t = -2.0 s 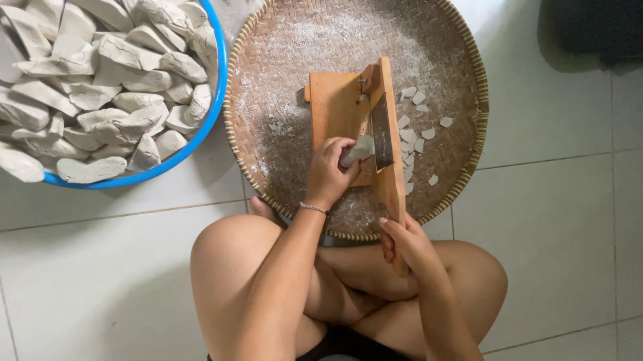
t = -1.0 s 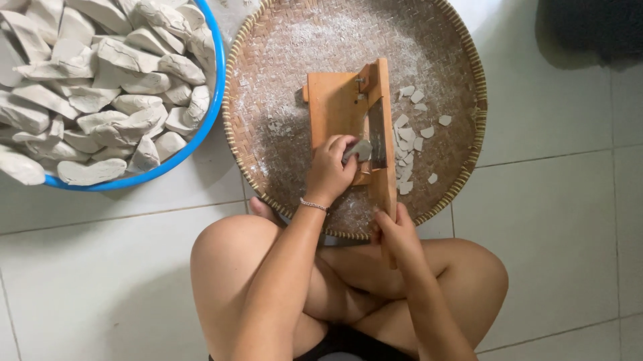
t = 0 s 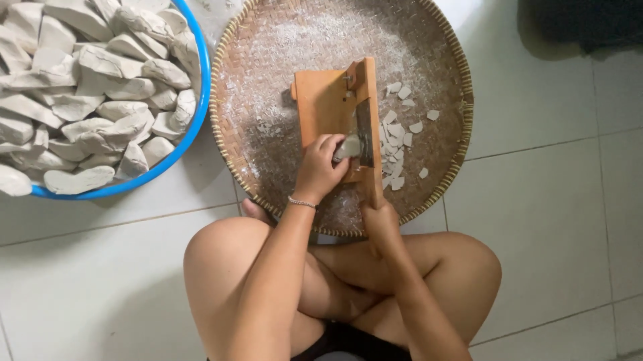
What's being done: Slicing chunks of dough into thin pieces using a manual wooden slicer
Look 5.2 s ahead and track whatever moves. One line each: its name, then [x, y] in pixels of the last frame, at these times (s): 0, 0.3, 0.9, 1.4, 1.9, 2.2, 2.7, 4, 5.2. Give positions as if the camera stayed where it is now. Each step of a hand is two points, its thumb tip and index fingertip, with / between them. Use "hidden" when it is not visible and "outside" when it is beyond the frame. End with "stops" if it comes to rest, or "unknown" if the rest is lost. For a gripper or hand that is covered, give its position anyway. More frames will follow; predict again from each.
right hand: [364, 205]/[363, 210] [369, 208]/[365, 214] [379, 204]/[382, 217] [374, 207]/[376, 216] [368, 212]/[366, 215] [366, 212]/[363, 219] [366, 211]/[365, 216] [374, 214]/[370, 219] [378, 208]/[381, 215]

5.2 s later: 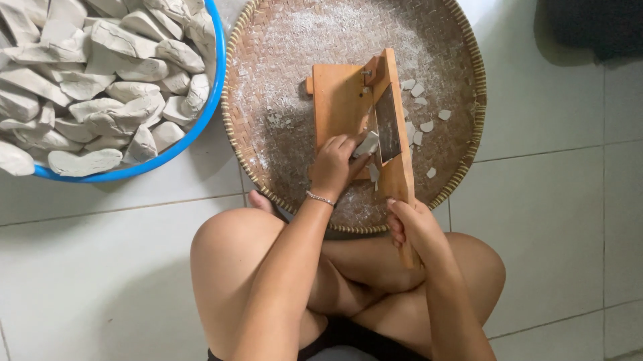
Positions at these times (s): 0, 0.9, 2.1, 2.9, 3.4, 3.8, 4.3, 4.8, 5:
wooden slicer with hinged blade lever: [393, 143] [387, 143] [394, 143] [375, 143] [385, 145] stops
left hand: [366, 157]/[362, 139] [369, 155]/[364, 138] [369, 156]/[364, 136] [357, 157]/[352, 140] [354, 161]/[350, 146] [355, 164]/[351, 146] [358, 163]/[357, 140] [364, 164]/[364, 138] [362, 151]/[360, 143]
right hand: [389, 205]/[392, 212] [377, 211]/[375, 215] [388, 204]/[389, 211] [372, 212]/[370, 216] [386, 204]/[392, 215] [389, 203]/[394, 214] [385, 203]/[391, 214] stops

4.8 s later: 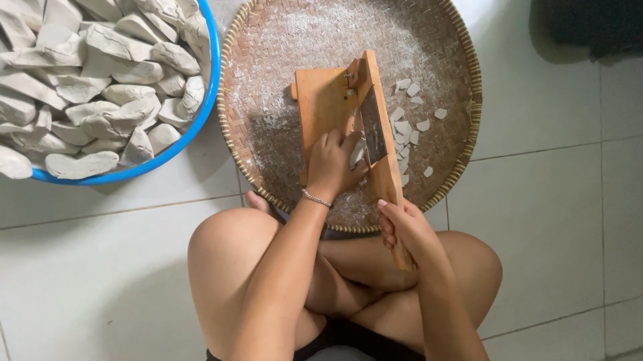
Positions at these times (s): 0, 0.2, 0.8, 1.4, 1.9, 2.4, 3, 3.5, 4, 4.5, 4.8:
left hand: [360, 163]/[359, 137] [358, 151]/[356, 142] [355, 130]/[351, 129] [378, 120]/[382, 104] [351, 159]/[348, 141] [349, 161]/[345, 148] [353, 160]/[350, 149] [354, 163]/[351, 147] [354, 167]/[350, 153] stops
right hand: [381, 205]/[384, 214] [380, 205]/[384, 215] [379, 205]/[382, 215] [380, 205]/[382, 215] [378, 205]/[382, 213] [383, 201]/[383, 209] [374, 211]/[371, 211] [369, 218]/[365, 219] [382, 213]/[387, 222] [376, 217]/[383, 226] [369, 218]/[367, 223]

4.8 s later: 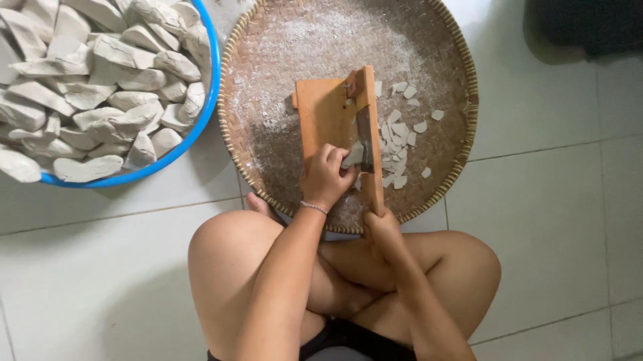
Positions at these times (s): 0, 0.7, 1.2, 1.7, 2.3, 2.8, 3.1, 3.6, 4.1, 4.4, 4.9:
right hand: [366, 218]/[364, 224] [367, 221]/[369, 233] [378, 214]/[382, 220] [376, 209]/[379, 220] [364, 215]/[366, 222] [367, 220]/[368, 224] [382, 211]/[385, 223] [379, 216]/[377, 219] [368, 215]/[363, 217] [369, 222]/[362, 218] [388, 207]/[389, 218]

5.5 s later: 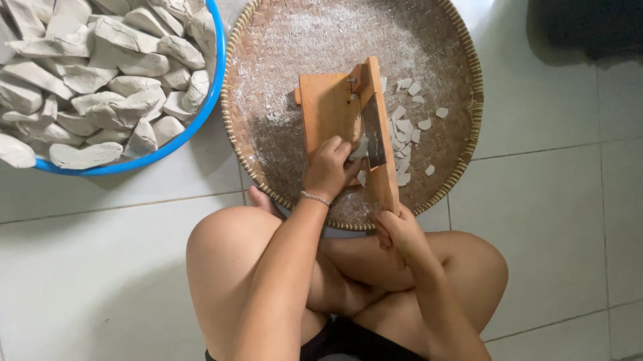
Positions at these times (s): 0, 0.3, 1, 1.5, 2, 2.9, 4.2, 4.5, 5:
right hand: [378, 215]/[380, 218] [370, 218]/[369, 220] [374, 220]/[376, 223] [382, 204]/[390, 191] [367, 171]/[370, 176] [386, 206]/[387, 198] [419, 167]/[430, 147] [399, 163]/[409, 138] [387, 170]/[396, 148]

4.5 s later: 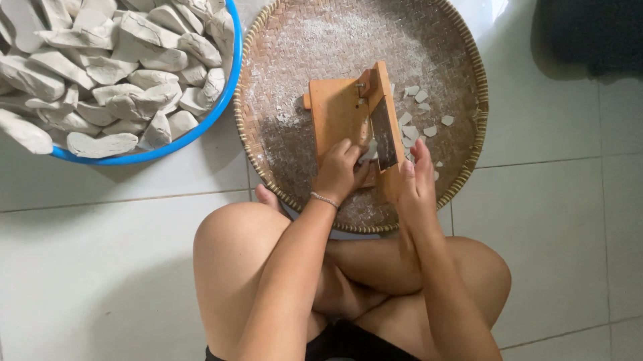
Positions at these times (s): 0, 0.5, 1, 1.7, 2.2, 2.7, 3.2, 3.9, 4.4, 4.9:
right hand: [409, 162]/[419, 139] [395, 170]/[404, 149] [400, 190]/[389, 206] [408, 196]/[404, 198] [389, 204]/[393, 204] [388, 206]/[393, 204] [408, 197]/[403, 200] [392, 204]/[401, 205] [381, 204]/[392, 202] [381, 206]/[393, 202]

